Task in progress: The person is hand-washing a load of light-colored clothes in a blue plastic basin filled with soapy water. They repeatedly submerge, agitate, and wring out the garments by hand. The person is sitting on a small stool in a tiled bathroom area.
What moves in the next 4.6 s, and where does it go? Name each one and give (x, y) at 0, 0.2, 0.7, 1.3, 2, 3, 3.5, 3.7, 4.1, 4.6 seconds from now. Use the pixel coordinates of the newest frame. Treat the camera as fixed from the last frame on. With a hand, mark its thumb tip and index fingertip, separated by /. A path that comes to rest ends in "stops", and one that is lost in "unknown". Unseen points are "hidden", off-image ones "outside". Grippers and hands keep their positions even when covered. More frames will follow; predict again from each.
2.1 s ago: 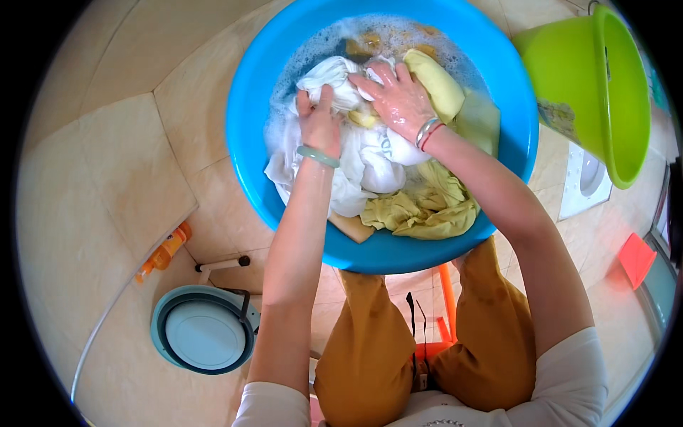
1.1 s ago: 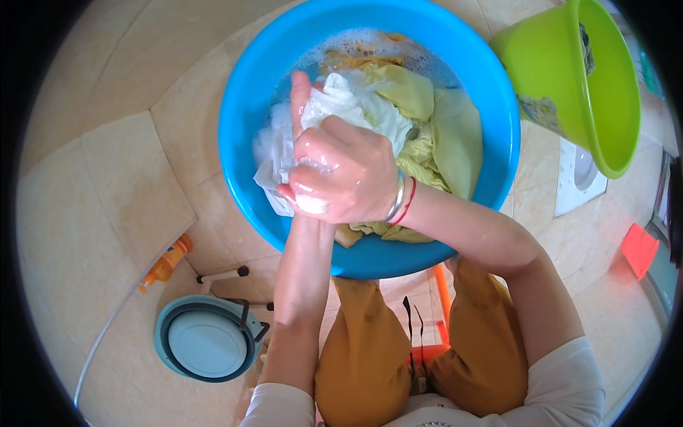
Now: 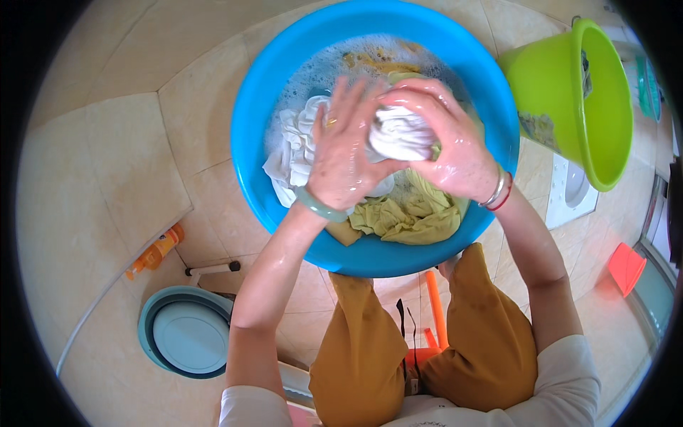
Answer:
white garment with pale yellow trim: (402, 132) (375, 116) outside (389, 113) (387, 101) (481, 166) (447, 121) (452, 143) (456, 186) (458, 189)
left hand: (385, 143)/(372, 92) (377, 126)/(367, 95) outside (379, 138)/(383, 92) (371, 121)/(367, 107) (367, 96)/(419, 85) (384, 154)/(398, 135) (406, 165)/(430, 140) (427, 203)/(437, 161) (475, 228)/(418, 162)
right hand: (411, 148)/(399, 90) (393, 156)/(399, 90) unknown

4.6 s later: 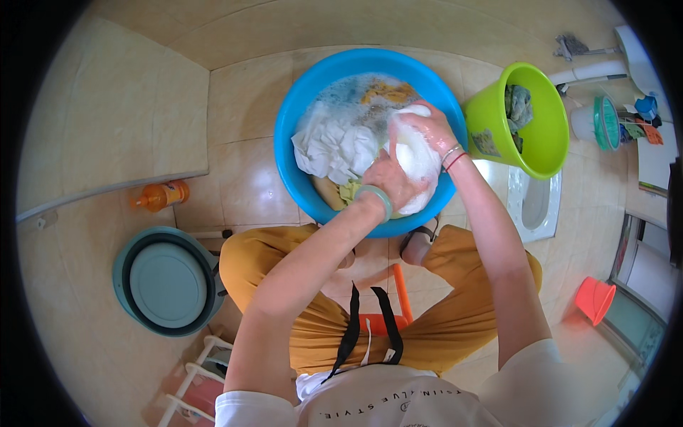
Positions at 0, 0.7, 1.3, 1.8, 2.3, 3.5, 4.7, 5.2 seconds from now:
white garment with pale yellow trim: (414, 158) (420, 147) (418, 141) (423, 131) (419, 119) (444, 178) (413, 172) (429, 139)
left hand: (425, 182)/(391, 140) (402, 122)/(426, 128) (401, 119)/(415, 96) (383, 93)/(393, 85) (385, 83)/(390, 79) (442, 224)/(460, 215) (420, 220)/(425, 213) (408, 131)/(412, 124)
right hand: (402, 115)/(403, 107) (467, 88)/(428, 85) (468, 87)/(453, 83) (480, 87)/(472, 80) (479, 100)/(468, 95) (441, 100)/(426, 108) (400, 119)/(401, 143) (452, 85)/(439, 97)

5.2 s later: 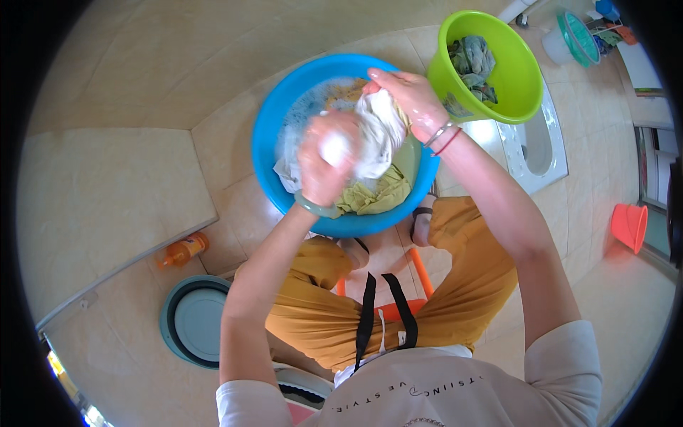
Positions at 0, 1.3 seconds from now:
white garment with pale yellow trim: (368, 133) (353, 80)
left hand: (342, 136)/(345, 128) (282, 86)/(288, 100)
right hand: (372, 74)/(367, 89) (414, 69)/(386, 56)

